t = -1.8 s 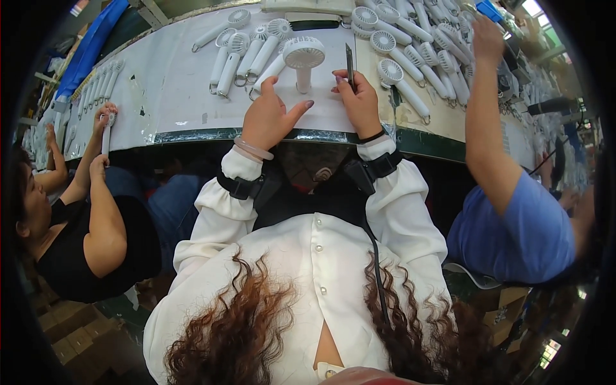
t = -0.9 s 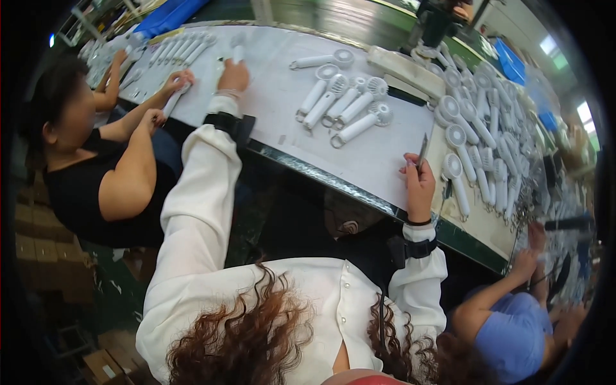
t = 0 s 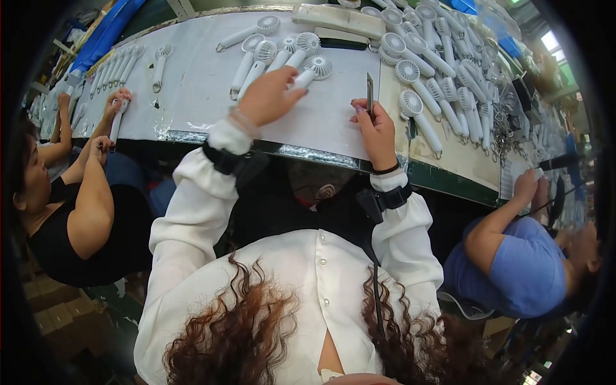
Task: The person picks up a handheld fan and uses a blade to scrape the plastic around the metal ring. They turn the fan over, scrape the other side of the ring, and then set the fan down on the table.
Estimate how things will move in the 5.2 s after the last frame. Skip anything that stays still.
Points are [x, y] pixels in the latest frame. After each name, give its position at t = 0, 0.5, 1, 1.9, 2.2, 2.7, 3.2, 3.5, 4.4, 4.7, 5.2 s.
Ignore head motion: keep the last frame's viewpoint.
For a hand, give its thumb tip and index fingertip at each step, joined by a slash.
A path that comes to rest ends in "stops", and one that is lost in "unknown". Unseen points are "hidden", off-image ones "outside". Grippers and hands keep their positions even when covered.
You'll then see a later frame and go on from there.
white handheld fan with metal ring: [305, 78] [322, 83] [324, 77] [334, 98] [336, 103] [337, 88] [336, 98] [325, 107] [314, 161] [308, 157] [307, 149]
slim metal utility knife: [371, 98] [377, 96] [367, 98] [376, 95] [375, 95] [376, 95] [376, 94] [376, 95] [342, 107] [340, 114] [335, 115]
left hand: [299, 87]/[292, 73] [317, 93]/[323, 88] [325, 86]/[335, 81] [333, 117]/[337, 107] [337, 122]/[336, 108] [340, 109]/[326, 98] [339, 119]/[334, 107] [333, 127]/[333, 108] [307, 158]/[330, 146] [292, 158]/[319, 147] [298, 162]/[307, 131]
right hand: [358, 109]/[354, 104] [362, 104]/[357, 101] [359, 103]/[351, 106] [367, 100]/[357, 101] [366, 101]/[357, 101] [367, 100]/[358, 102] [367, 100]/[358, 102] [367, 100]/[358, 102] [332, 122]/[335, 114] [331, 125]/[335, 120] [334, 124]/[336, 121]

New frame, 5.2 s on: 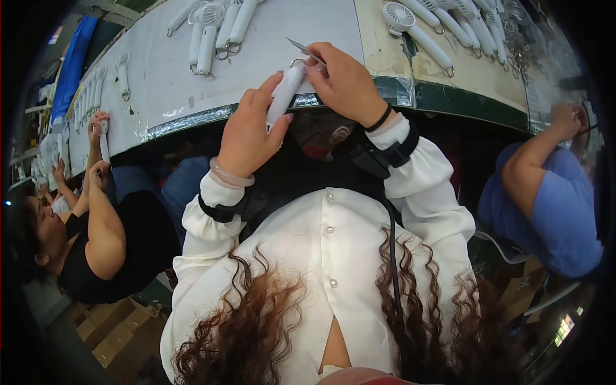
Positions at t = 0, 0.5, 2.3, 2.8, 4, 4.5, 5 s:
white handheld fan with metal ring: [279, 103] [260, 118] [251, 126] [251, 125] [260, 133] [268, 121] [271, 100]
slim metal utility knife: [310, 54] [301, 75] [285, 90] [285, 92] [303, 77] [305, 81] [312, 52]
left hand: [284, 118]/[281, 81] [265, 127]/[257, 93] [255, 134]/[246, 101] [255, 134]/[247, 102] [257, 136]/[258, 102] [261, 137]/[265, 102] [258, 99]/[277, 77]
right hand: [313, 64]/[314, 60] [317, 86]/[311, 71] [305, 100]/[291, 87] [306, 102]/[289, 89] [294, 89]/[292, 77] [292, 92]/[290, 85] [300, 66]/[302, 65]

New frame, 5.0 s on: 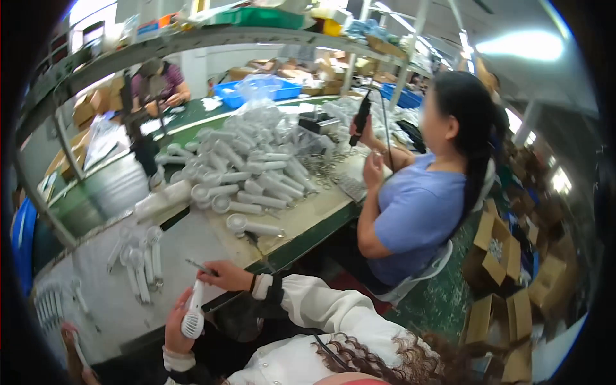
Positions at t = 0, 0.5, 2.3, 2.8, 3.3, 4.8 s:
white handheld fan with metal ring: [195, 307] [178, 291] [170, 261] [174, 261] [171, 259] [182, 264]
slim metal utility knife: [202, 268] [200, 266] [212, 246] stops
left hand: [188, 307]/[191, 291] [178, 294]/[176, 278] [184, 268]/[180, 271] [188, 271]/[180, 273] [187, 266]/[180, 274] [199, 274]/[187, 286]
right hand: [200, 279]/[201, 278] [199, 278]/[198, 278] [208, 258]/[203, 253] stops

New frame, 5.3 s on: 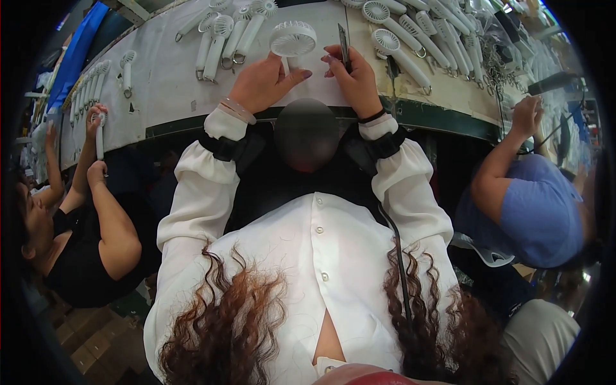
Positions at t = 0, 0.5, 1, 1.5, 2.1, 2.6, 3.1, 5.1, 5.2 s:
white handheld fan with metal ring: [293, 50] [293, 48] [315, 47] [284, 48] [300, 46] [299, 46] [301, 50] stops
left hand: [309, 75]/[277, 81] [304, 70]/[287, 67] [305, 64]/[289, 62] [298, 67]/[286, 68] [311, 67]/[292, 68] [314, 69]/[289, 72] [315, 76]/[289, 64] [300, 124]/[296, 111] [283, 105]/[300, 109]

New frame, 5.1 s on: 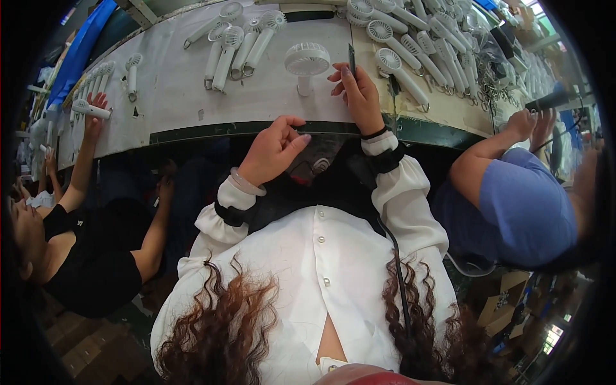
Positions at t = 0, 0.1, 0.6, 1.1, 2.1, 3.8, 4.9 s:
white handheld fan with metal ring: [306, 69] [306, 69] [306, 69] [293, 128] [276, 148] stops
slim metal utility knife: hidden hidden [352, 62] [351, 63] [307, 118] [305, 121] [307, 115]
left hand: [306, 138]/[301, 126] [291, 120]/[305, 124] [272, 97]/[319, 122] [285, 107]/[314, 123] [275, 138]/[285, 149] [277, 137]/[283, 148] [270, 132]/[280, 148]

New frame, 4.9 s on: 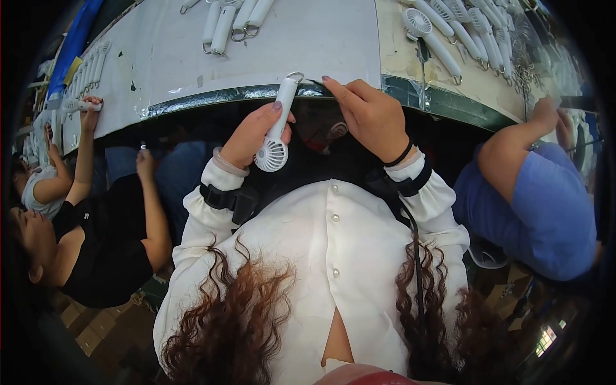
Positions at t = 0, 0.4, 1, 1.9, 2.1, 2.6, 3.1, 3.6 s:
white handheld fan with metal ring: [278, 123] [279, 123] [280, 122] [277, 123] [274, 120] [277, 109] [284, 106] [284, 115]
slim metal utility knife: [321, 85] [315, 86] [315, 87] [313, 85] [339, 59] [333, 48] [340, 45] [371, 49]
right hand: [346, 101]/[327, 80] [338, 104]/[319, 84] [337, 104]/[318, 84] [339, 105]/[317, 83] [356, 84]/[343, 62] [321, 64]/[315, 49] [328, 66]/[322, 55] [338, 79]/[323, 52]

